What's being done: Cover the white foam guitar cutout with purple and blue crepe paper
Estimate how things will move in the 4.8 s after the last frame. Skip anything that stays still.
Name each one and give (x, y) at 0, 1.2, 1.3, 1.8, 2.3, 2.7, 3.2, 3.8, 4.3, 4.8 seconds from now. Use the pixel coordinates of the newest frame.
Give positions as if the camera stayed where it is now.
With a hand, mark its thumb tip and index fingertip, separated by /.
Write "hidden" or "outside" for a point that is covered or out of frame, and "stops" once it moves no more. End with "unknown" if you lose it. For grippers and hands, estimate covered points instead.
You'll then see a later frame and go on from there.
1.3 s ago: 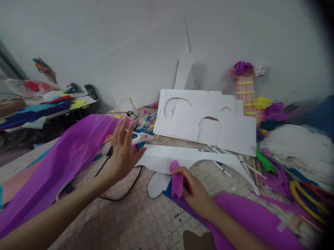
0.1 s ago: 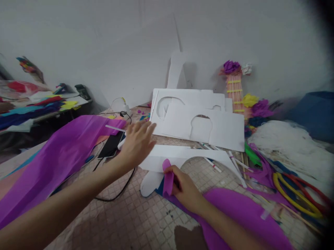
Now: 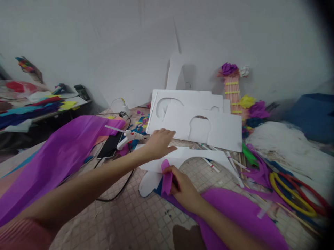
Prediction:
foam guitar cutout with purple and blue crepe paper: (220, 214) (230, 211) (228, 210) (227, 210) (226, 207) (219, 208) (218, 208) (218, 209) (203, 200) (199, 195)
long white foam offcut with arch: (183, 155) (214, 147) (214, 149) (214, 144) (211, 128) (212, 134) stops
pink paper scrap: hidden (156, 157) (156, 157) (156, 156) (156, 155) (156, 154) (164, 142) (202, 150) stops
left hand: (175, 147)/(176, 134) (207, 141)/(208, 134) (193, 151)/(193, 146) (188, 160)/(196, 140) (192, 141)/(198, 132) (154, 154)/(161, 148) (161, 142)/(161, 145) (174, 161)/(177, 158) (129, 143)/(126, 139) (126, 141)/(125, 136)

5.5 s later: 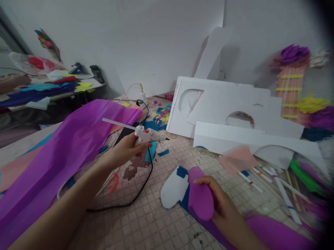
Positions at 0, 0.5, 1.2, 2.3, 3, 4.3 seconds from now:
foam guitar cutout with purple and blue crepe paper: (256, 233) (266, 244) outside stops
white hot glue gun: (146, 135) (149, 133) (153, 128) (187, 162) (193, 167) (188, 160)
small blue paper strip: (163, 153) (165, 147) (168, 139) (201, 172) (204, 177) (204, 174)
right hand: (202, 202)/(195, 186) (199, 198)/(193, 183) (205, 192)/(200, 170) (209, 187)/(204, 174) (215, 186)/(215, 180) (221, 177)/(219, 185)

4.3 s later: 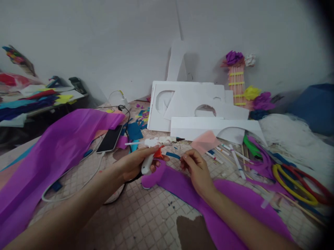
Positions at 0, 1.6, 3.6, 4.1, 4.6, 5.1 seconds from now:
foam guitar cutout with purple and blue crepe paper: (218, 211) (218, 211) (218, 211) (218, 211) (218, 211) (208, 191)
white hot glue gun: (156, 145) (156, 149) (134, 135) stops
left hand: (161, 147)/(167, 150) (163, 153)/(163, 161) (137, 144)/(132, 134) (123, 138)/(97, 116) (149, 167)/(151, 154) (151, 168)/(151, 152)
right hand: (183, 154)/(183, 160) (177, 160)/(176, 162) (179, 158)/(180, 148) (180, 159)/(179, 164) (172, 171)/(167, 171) (167, 177)/(161, 177)

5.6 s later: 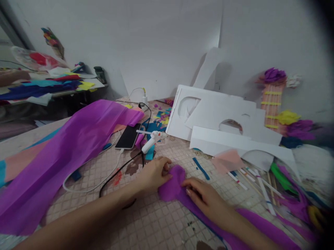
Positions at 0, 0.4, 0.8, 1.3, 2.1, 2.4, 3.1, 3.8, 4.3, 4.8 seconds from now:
foam guitar cutout with purple and blue crepe paper: (237, 228) (239, 229) (236, 226) (237, 225) (234, 222) (233, 221) (234, 223) (237, 224) stops
white hot glue gun: (154, 139) (154, 139) (154, 139) (154, 139) (154, 139) (154, 139) (154, 139) (149, 147) (161, 157) (169, 155)
left hand: (169, 177)/(171, 166) (168, 176)/(173, 166) (169, 176)/(171, 170) (175, 176)/(174, 163) (171, 181)/(177, 170) (183, 194)/(189, 188) unknown
right hand: (188, 191)/(182, 190) (192, 190)/(184, 190) (189, 185)/(183, 184) (189, 185)/(182, 177) (189, 186)/(184, 171) (190, 189)/(183, 174) (193, 186)/(191, 185) (197, 182)/(196, 183) stops

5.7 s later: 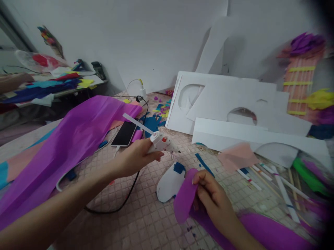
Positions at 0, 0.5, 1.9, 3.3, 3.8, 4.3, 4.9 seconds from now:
foam guitar cutout with purple and blue crepe paper: (245, 229) (246, 230) (244, 233) (252, 247) outside outside outside
white hot glue gun: (160, 142) (159, 145) (154, 148) (153, 156) stops
left hand: (162, 153)/(159, 158) (162, 154)/(162, 152) (149, 148)/(148, 146) (166, 182)/(166, 165) (187, 197)/(204, 194) (150, 186)/(155, 183) (150, 188)/(156, 191)
right hand: (196, 184)/(195, 187) (195, 184)/(193, 187) (192, 186)/(187, 185) (195, 179)/(189, 173) (193, 187)/(188, 170) (194, 192)/(192, 183) (192, 185)/(193, 174)

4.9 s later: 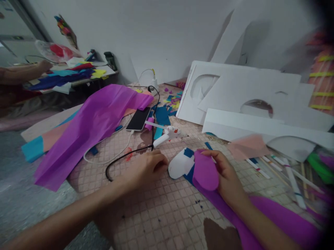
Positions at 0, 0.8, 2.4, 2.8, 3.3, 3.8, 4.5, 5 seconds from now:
foam guitar cutout with purple and blue crepe paper: (252, 217) (258, 224) (270, 249) (278, 242) outside (191, 202) (199, 218) (195, 220)
left hand: (163, 166)/(167, 168) (161, 141)/(162, 139) (191, 168)/(187, 157) (195, 157)/(193, 144) (232, 144)/(225, 150) (226, 144)/(211, 142) unknown
right hand: (202, 166)/(203, 156) (204, 161)/(200, 155) (228, 140)/(218, 143) (229, 178)/(241, 188) unknown

